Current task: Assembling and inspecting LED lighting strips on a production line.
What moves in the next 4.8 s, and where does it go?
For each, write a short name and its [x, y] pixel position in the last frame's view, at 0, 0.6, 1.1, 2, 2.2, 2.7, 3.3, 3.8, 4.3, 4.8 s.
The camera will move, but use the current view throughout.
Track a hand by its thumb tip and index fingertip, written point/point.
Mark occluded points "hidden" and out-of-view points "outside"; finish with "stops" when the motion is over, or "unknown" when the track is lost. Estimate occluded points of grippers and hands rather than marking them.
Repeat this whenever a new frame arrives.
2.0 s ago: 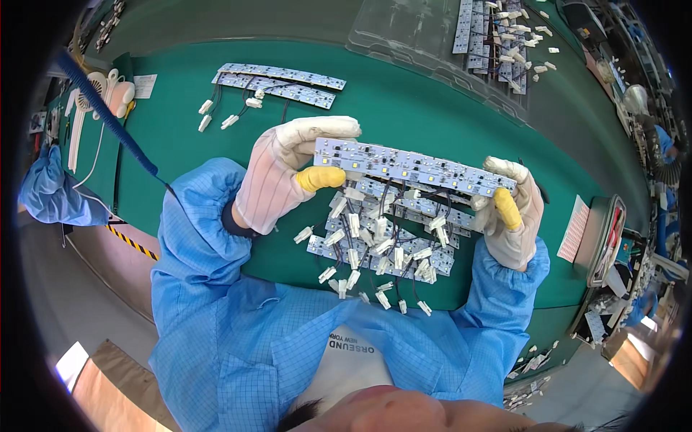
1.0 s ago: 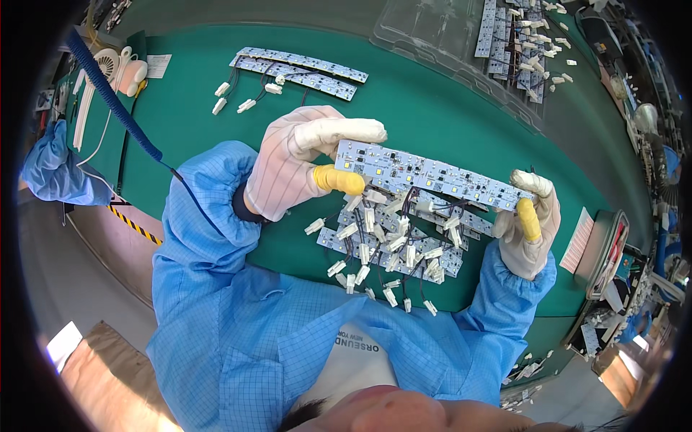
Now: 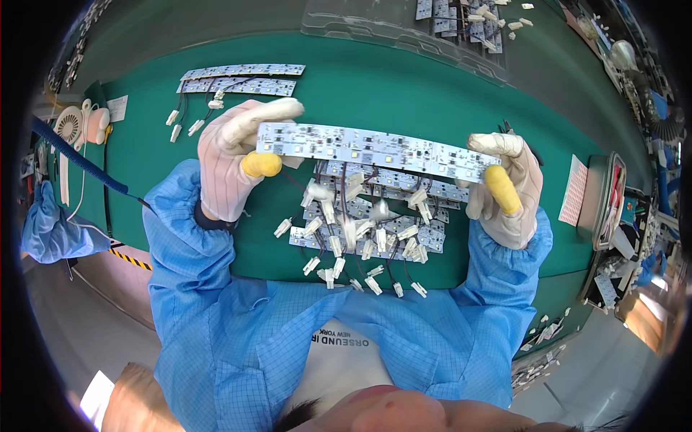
LED circuit strip with wired connectors: [378, 148] [386, 148] [385, 146] [378, 163] [377, 150] [376, 140] [375, 148] [372, 147] [376, 148] [381, 151]
left hand: [275, 171]/[294, 108] [270, 135]/[277, 87] [272, 132]/[274, 86] [289, 203]/[286, 137] [280, 180]/[270, 105] [289, 152]/[294, 109] [293, 184]/[294, 116] [277, 184]/[288, 113] [267, 160]/[280, 103] [259, 155]/[265, 94]
right hand: [502, 175]/[477, 141] [495, 184]/[469, 139] [494, 186]/[480, 142] [452, 154]/[457, 124] [471, 177]/[465, 120] [498, 191]/[475, 132] [496, 169]/[484, 133] [497, 179]/[486, 133] [490, 184]/[477, 139] [484, 193]/[480, 145]

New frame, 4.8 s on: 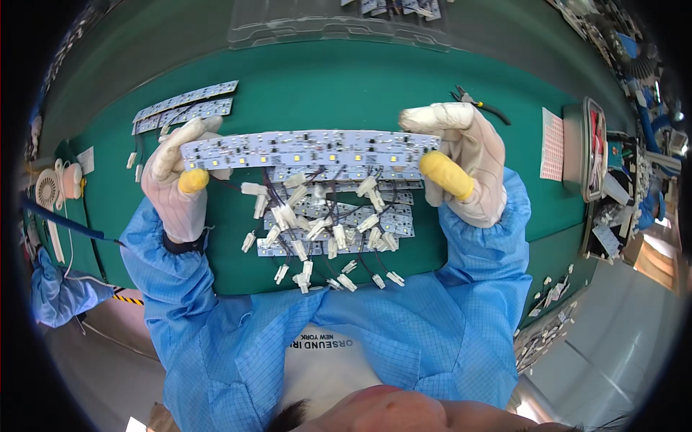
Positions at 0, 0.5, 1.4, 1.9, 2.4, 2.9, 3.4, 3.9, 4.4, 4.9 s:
LED circuit strip with wired connectors: [309, 148] [314, 138] [299, 131] [299, 140] [297, 131] [300, 134] [303, 137] [314, 126] [304, 130] [303, 127]
LED circuit strip with wired connectors: [319, 152] [319, 152] [319, 152] [319, 152] [319, 152] [319, 152] [319, 152] [319, 152] [319, 152] [307, 141]
left hand: [200, 181]/[201, 119] [200, 152]/[210, 111] [219, 144]/[210, 107] [207, 172]/[209, 117] [207, 160]/[209, 114] [211, 172]/[214, 120] [204, 131]/[206, 105] [212, 155]/[233, 132] [184, 134]/[222, 109] [221, 138]/[234, 112]
right hand: [430, 167]/[418, 116] [442, 161]/[411, 109] [439, 151]/[412, 105] [438, 149]/[419, 103] [431, 138]/[410, 101] [438, 132]/[421, 101] [423, 166]/[398, 112] [450, 117]/[414, 109] [439, 122]/[408, 122] [409, 127]/[402, 91]

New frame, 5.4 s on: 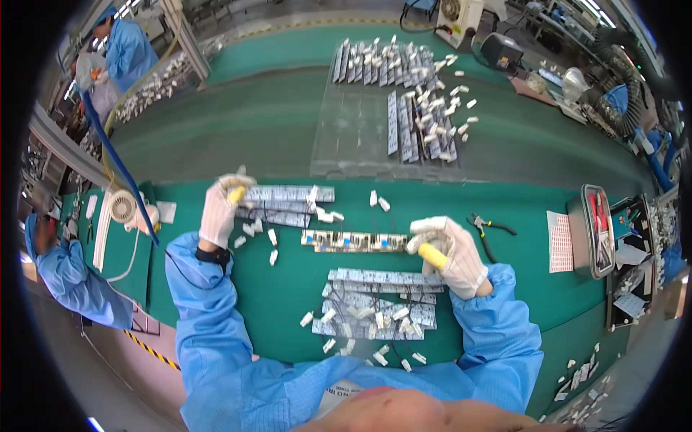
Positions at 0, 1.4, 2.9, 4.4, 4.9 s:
LED circuit strip with wired connectors: [359, 242] [390, 223] [370, 251] [367, 248] [364, 245]
left hand: [243, 184]/[249, 182] [306, 232]/[307, 202] [320, 279]/[322, 235] [303, 257]/[302, 217] [316, 256]/[313, 219]
right hand: [421, 249]/[418, 227] [440, 235]/[435, 218] [452, 238]/[446, 225] [457, 257]/[440, 227] [451, 244]/[441, 227]

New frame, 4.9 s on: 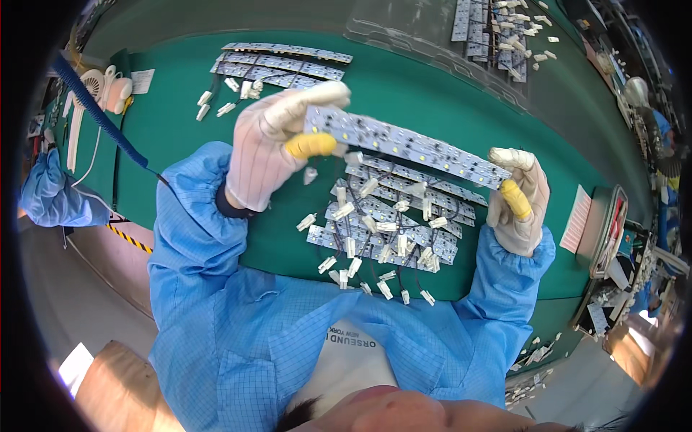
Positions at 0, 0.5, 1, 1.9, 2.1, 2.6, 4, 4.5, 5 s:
LED circuit strip with wired connectors: [411, 146] [408, 144] [407, 144] [400, 150] [398, 145] [413, 144] [288, 51] stops
LED circuit strip with wired connectors: [419, 177] [419, 177] [419, 177] [419, 177] [419, 177] [419, 177] [419, 177] [435, 138] [419, 150]
left hand: [341, 148]/[344, 92] [324, 151]/[335, 93] [331, 143]/[336, 96] [322, 109]/[323, 81] [320, 115]/[315, 76] [329, 113]/[335, 115] [245, 19]/outside [323, 101]/[389, 113] [365, 169]/[372, 124]
right hand: [517, 185]/[500, 153] [520, 178]/[497, 151] [520, 188]/[502, 153] [505, 220]/[488, 161] [510, 200]/[488, 154] [528, 186]/[494, 166] [463, 169]/[480, 135] [494, 167]/[490, 153] [506, 161]/[500, 141]

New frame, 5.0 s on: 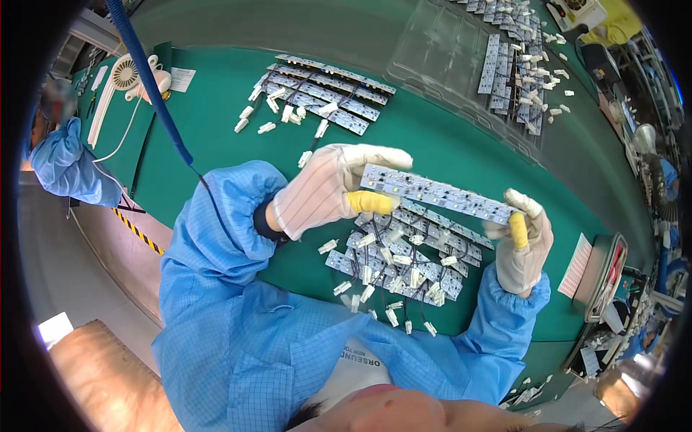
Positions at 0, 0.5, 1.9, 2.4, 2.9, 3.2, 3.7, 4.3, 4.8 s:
LED circuit strip with wired connectors: [441, 194] [439, 199] [461, 207] [480, 209] [472, 204] [456, 200] [451, 188] [454, 192] [465, 194]
left hand: [394, 206]/[403, 167] [378, 219]/[396, 164] [355, 192]/[376, 139] [366, 160]/[372, 133] [358, 171]/[368, 125] [361, 204]/[382, 145] [373, 157]/[376, 121] [374, 172]/[380, 135] [365, 189]/[385, 150]
right hand: [515, 211]/[512, 191] [518, 226]/[517, 201] [528, 247]/[509, 210] [538, 251]/[509, 209] [528, 262]/[510, 205] [529, 233]/[522, 201] [517, 240]/[512, 207] [527, 230]/[519, 202] [517, 206]/[508, 187]

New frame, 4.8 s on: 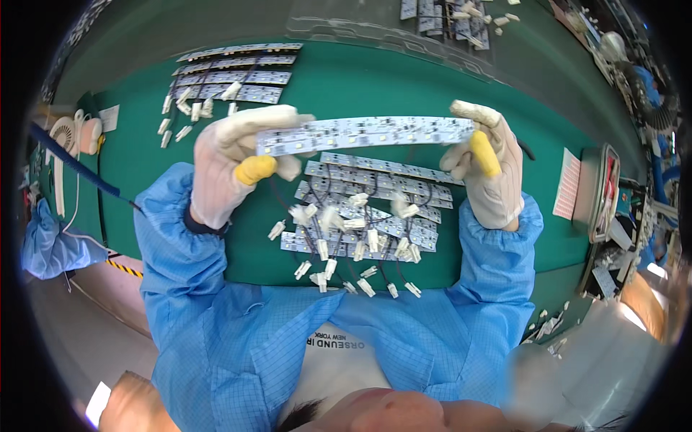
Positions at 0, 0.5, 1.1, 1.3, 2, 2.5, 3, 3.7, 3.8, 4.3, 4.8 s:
LED circuit strip with wired connectors: [365, 132] [373, 138] [370, 133] [352, 139] [235, 38] [202, 76] outside [144, 17] [144, 17] [144, 17] hidden
LED circuit strip with wired connectors: [389, 167] [389, 167] [389, 167] [389, 167] [389, 167] [389, 167] [389, 167] [398, 117] [371, 136] [369, 143] [374, 149]
LED circuit strip with wired connectors: [231, 78] [231, 78] [231, 78] [231, 78] [231, 78] [219, 96] [194, 64] [155, 10] [155, 10] hidden hidden
LED circuit strip with wired connectors: [226, 92] [226, 92] [226, 92] [226, 92] [226, 92] [226, 114] [200, 74] [163, 8] [163, 8] hidden hidden
left hand: [270, 163]/[291, 111] [273, 113]/[284, 105] [261, 113]/[293, 107] [254, 126]/[288, 110] [171, 31]/[190, 22] [204, 155]/[169, 72] outside [239, 94]/[300, 78] [243, 104]/[320, 98] [299, 165]/[311, 118] [296, 191]/[300, 133]
right hand: [472, 130]/[459, 110] [480, 168]/[457, 148] [494, 154]/[456, 141] [494, 156]/[459, 142] [458, 141]/[439, 115] [445, 146]/[427, 128] [447, 144]/[430, 133] [453, 157]/[453, 142] [436, 161]/[435, 145] [466, 141]/[454, 123] [483, 145]/[470, 118]

